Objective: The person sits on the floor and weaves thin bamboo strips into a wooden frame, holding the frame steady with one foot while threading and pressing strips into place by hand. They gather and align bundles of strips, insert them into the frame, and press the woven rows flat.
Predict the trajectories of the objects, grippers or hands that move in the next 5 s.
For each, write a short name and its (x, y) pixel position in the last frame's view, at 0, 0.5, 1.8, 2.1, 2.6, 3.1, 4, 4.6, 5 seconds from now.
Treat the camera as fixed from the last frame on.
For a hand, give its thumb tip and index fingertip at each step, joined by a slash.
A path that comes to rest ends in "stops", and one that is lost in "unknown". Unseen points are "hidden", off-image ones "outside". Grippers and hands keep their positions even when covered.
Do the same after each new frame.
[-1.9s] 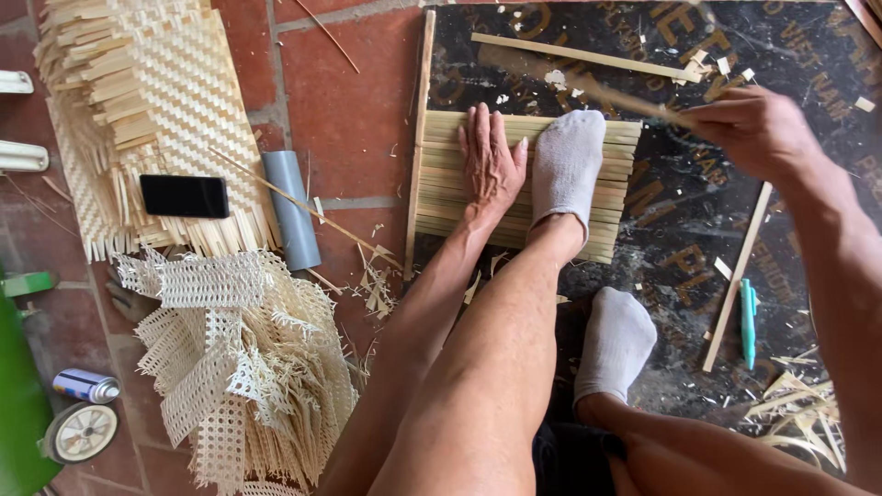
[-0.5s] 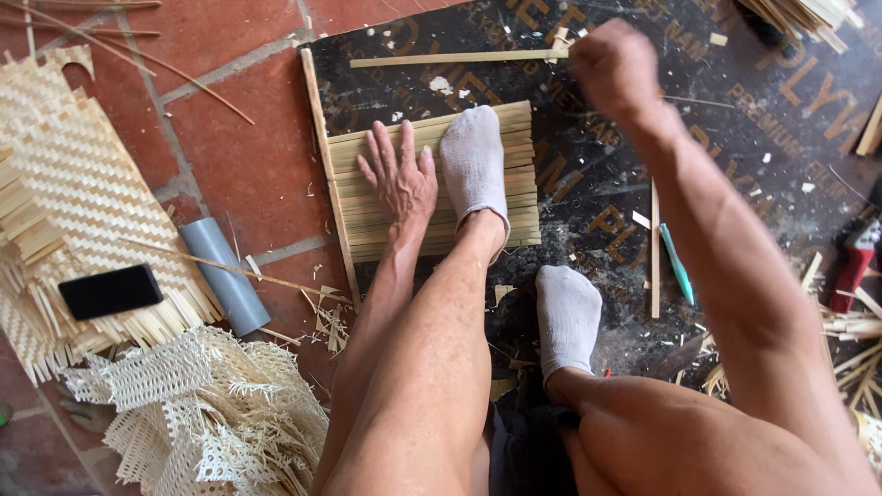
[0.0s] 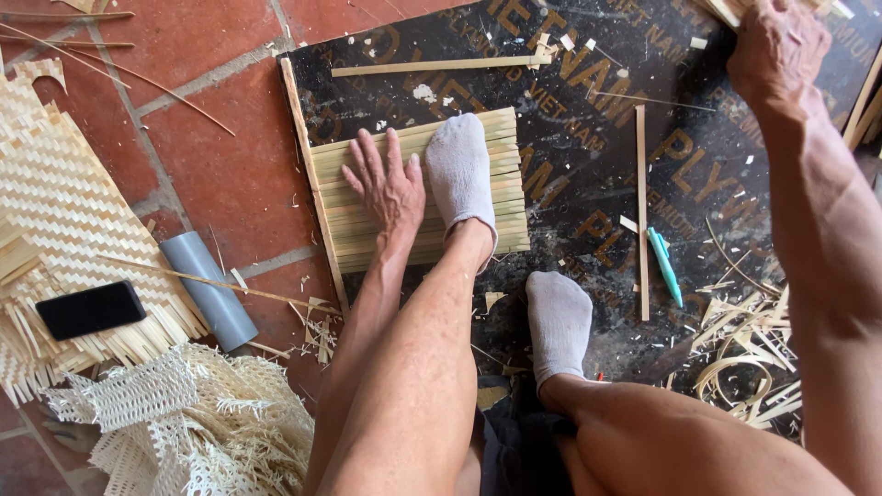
pale green bamboo strip: (441, 65) (441, 65) (403, 125) (405, 127) (396, 134) (404, 135) stops
long pale bamboo strip: hidden hidden hidden hidden hidden hidden (491, 163) (486, 179) (487, 185)
left hand: (414, 158)/(388, 128) (415, 155)/(388, 126) (408, 157)/(378, 125) (426, 145)/(417, 114) (463, 137)/(474, 100) (468, 135)/(479, 104) (471, 137)/(477, 102) (482, 150)/(473, 139) (484, 164)/(474, 127)
right hand: (753, 31)/(754, 20) (541, 43)/(549, 34) (503, 112)/(498, 99) (507, 135)/(498, 109) (508, 141)/(501, 116) (743, 45)/(749, 54) (517, 259)/(523, 247) (492, 265)/(489, 280) (493, 280)/(496, 285)

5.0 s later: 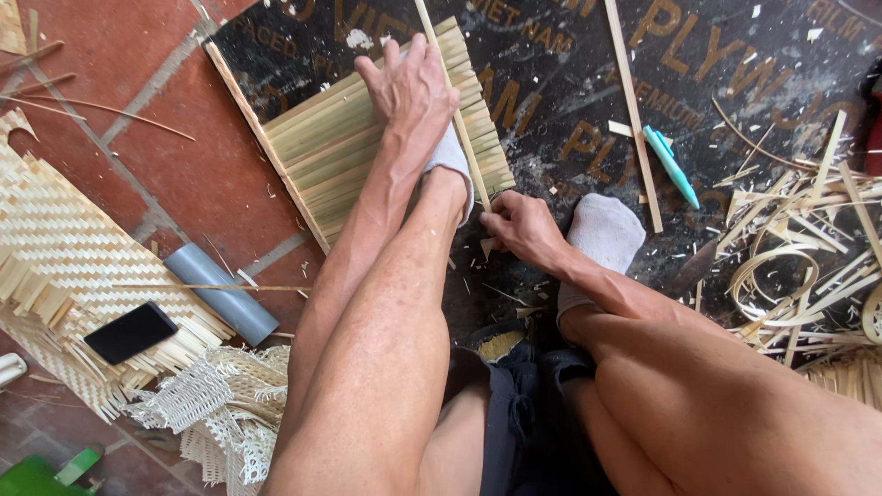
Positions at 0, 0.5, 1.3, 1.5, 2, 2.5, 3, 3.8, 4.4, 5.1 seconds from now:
teal pen: (671, 167) (671, 167) (671, 167) (671, 167) (671, 167) (671, 167) (671, 167) (479, 62) (458, 67) (516, 219)
long pale bamboo strip: (456, 113) (459, 112) (465, 123) (464, 123) (455, 120) (453, 116) (442, 101) (442, 102) (442, 104) (441, 113)
left hand: (449, 90)/(427, 50) (443, 96)/(426, 43) (443, 114)/(423, 36) (442, 110)/(426, 40) (437, 101)/(425, 52) (437, 89)/(424, 50) (433, 103)/(420, 49) (429, 86)/(422, 44) (429, 96)/(422, 51) (431, 94)/(418, 48)
right hand: (486, 215)/(493, 220) (499, 215)/(506, 213) (511, 217)/(516, 217) (512, 223)/(517, 220) (588, 179)/(583, 178) (677, 205)/(677, 202) (734, 179)/(742, 169) (458, 61)/(454, 42) (440, 69)/(436, 46) (500, 214)/(495, 198)

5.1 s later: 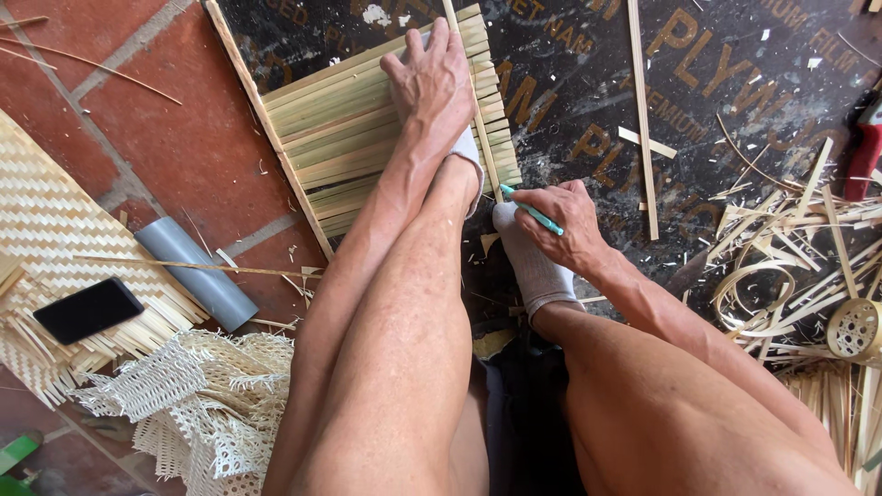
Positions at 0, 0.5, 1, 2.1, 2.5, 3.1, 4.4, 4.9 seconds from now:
teal pen: (535, 215) (507, 19) (538, 0) outside stops
bunch of greenish bamboo strips: (375, 124) (375, 124) (375, 124) (375, 124) (375, 124) (375, 124) (386, 141) (368, 154)
pale green bamboo strip: (371, 52) (371, 52) (371, 52) (371, 52) (371, 52) (368, 41) stops
long pale bamboo strip: (473, 99) (472, 87) (470, 84) (510, 13) (730, 13) stops
left hand: (455, 81)/(446, 31) (454, 73)/(448, 31) (454, 89)/(450, 30) (392, 95)/(362, 56) (390, 94)/(356, 57) (386, 92)/(352, 58) (348, 81)/(340, 60) (337, 69)/(338, 57)
right hand: (517, 209)/(513, 193) (478, 42)/(487, 56) (552, 24)/outside (549, 103)/(557, 102) (749, 53)/(744, 52) (486, 28)/(447, 10) (506, 182)/(455, 77) (497, 154)/(451, 89)

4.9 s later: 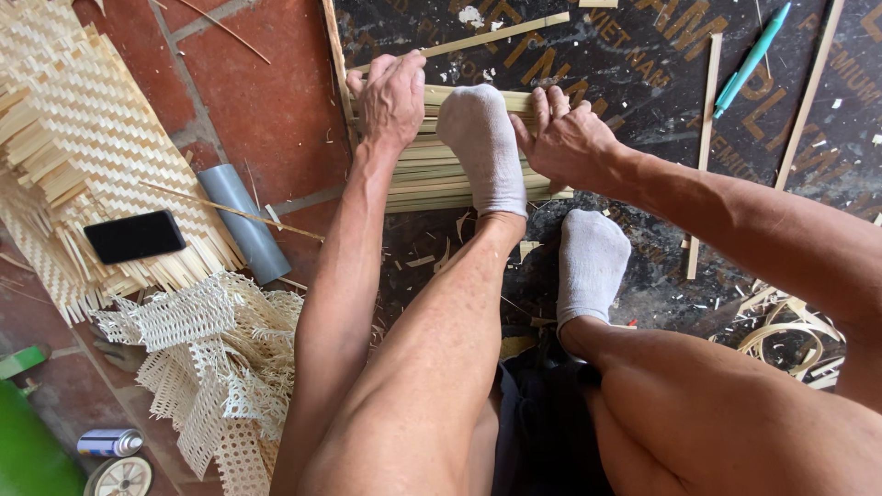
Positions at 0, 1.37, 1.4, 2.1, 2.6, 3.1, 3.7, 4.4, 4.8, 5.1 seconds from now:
bunch of greenish bamboo strips: (434, 152) (455, 134) (455, 133) (436, 153) (481, 145) outside outside hidden hidden hidden
long pale bamboo strip: (810, 90) (810, 90) (810, 90) (810, 90) (810, 90) (810, 90) (810, 90) (733, 101) (536, 165) (453, 160)
left hand: (420, 70)/(422, 60) (391, 60)/(411, 51) (390, 59)/(411, 49) outside outside (449, 314)/(450, 312) (417, 229)/(408, 198) (443, 208)/(442, 188) (470, 137)/(481, 134) (371, 157)/(376, 153)
right hand: (550, 177)/(521, 108) (529, 132)/(535, 118) (530, 135)/(538, 122) (521, 149)/(526, 143) (561, 161)/(568, 156) outside (876, 11)/outside (735, 97)/(723, 98) (558, 169)/(550, 167) (609, 143)/(592, 158)

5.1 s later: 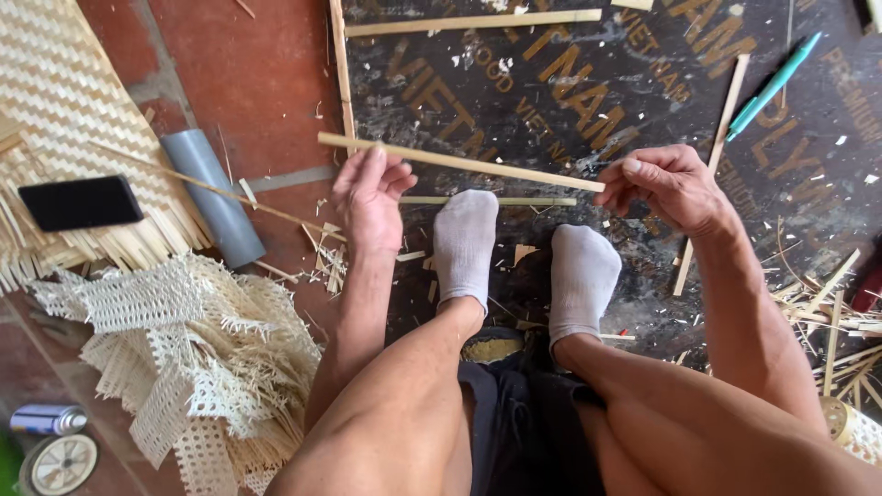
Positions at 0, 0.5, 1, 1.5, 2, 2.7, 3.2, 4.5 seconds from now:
long pale bamboo strip: (463, 163) (482, 170) (478, 178) (464, 188) (467, 193) (455, 198) stops
thin bamboo strip: hidden hidden hidden hidden hidden hidden outside (454, 186)
left hand: (376, 151)/(381, 147) (417, 176)/(414, 171) (431, 214)/(416, 189) (422, 215)/(411, 191) (423, 225)/(410, 197) (410, 220)/(408, 201) (420, 220)/(411, 195) (426, 216)/(403, 187)
right hand: (628, 164)/(606, 176) (605, 176)/(601, 168) (580, 177)/(579, 173) (569, 188)/(566, 185) (562, 192)/(566, 184) (704, 108)/(698, 108) (867, 42)/(868, 42) (557, 191)/(556, 187)

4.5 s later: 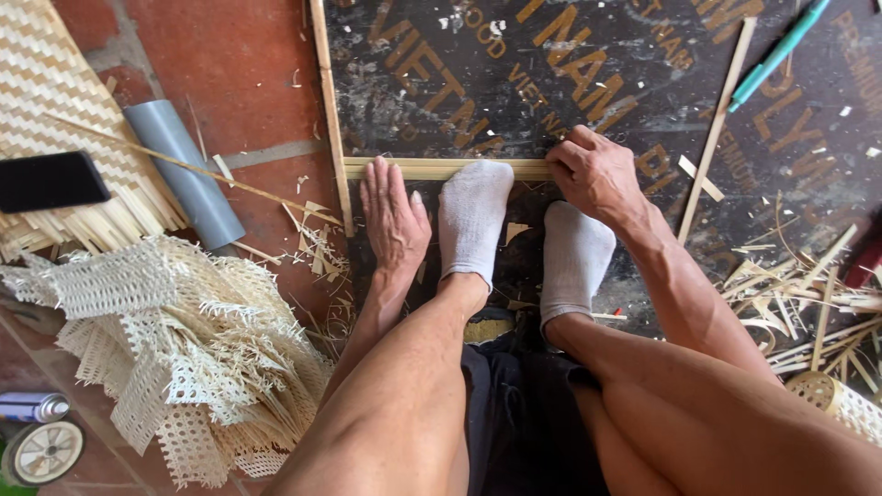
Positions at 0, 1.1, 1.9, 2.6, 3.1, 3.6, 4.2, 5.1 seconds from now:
thin bamboo strip: hidden outside outside (448, 140) (444, 152) (442, 157) (441, 161) hidden
thin bamboo strip: hidden outside outside outside outside outside outside (467, 123)
left hand: (415, 194)/(390, 164) (421, 190)/(407, 160) (425, 185)/(397, 154) (426, 177)/(391, 144) (424, 186)/(395, 152) (418, 188)/(397, 156) (424, 186)/(394, 158) (444, 166)/(404, 134)
right hand: (551, 167)/(551, 162) (824, 13)/(829, 2) (696, 54)/(698, 59) (546, 134)/(512, 132) (542, 156)/(539, 146) (546, 169)/(538, 161) outside (589, 112)/(568, 109)

